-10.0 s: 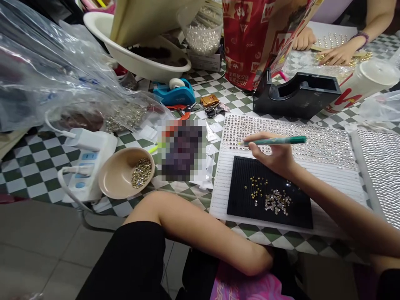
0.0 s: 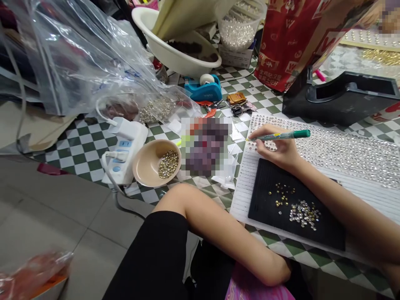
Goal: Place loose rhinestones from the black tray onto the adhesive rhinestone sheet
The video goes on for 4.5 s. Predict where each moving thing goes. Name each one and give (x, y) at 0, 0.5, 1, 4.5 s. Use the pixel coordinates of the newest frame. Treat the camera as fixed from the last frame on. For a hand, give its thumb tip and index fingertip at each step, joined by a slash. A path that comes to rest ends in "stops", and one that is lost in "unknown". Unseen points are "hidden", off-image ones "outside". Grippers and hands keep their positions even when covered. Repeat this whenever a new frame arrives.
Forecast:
green rhinestone picker pen: (279, 136) (278, 135) (278, 137) (364, 225)
right hand: (256, 142)/(251, 143) (255, 139)/(252, 141) (256, 146)/(252, 147) (325, 210)/(322, 208)

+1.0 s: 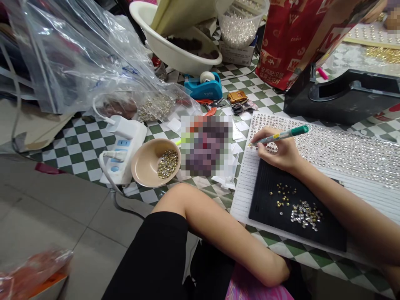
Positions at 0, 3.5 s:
green rhinestone picker pen: (280, 137) (367, 226)
right hand: (258, 145)/(254, 146) (327, 210)/(324, 209)

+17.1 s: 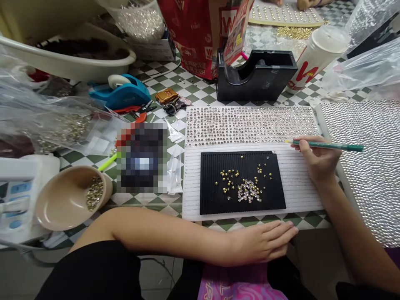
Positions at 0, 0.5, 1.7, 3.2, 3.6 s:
green rhinestone picker pen: (325, 145) (311, 196) (338, 162) (328, 147) (311, 183)
left hand: (271, 248)/(294, 244) (275, 247)/(288, 236) (272, 247)/(288, 233) stops
right hand: (299, 141)/(295, 140) (281, 190)/(273, 193) (306, 153)/(302, 149) (302, 142)/(299, 138) (282, 175)/(277, 170)

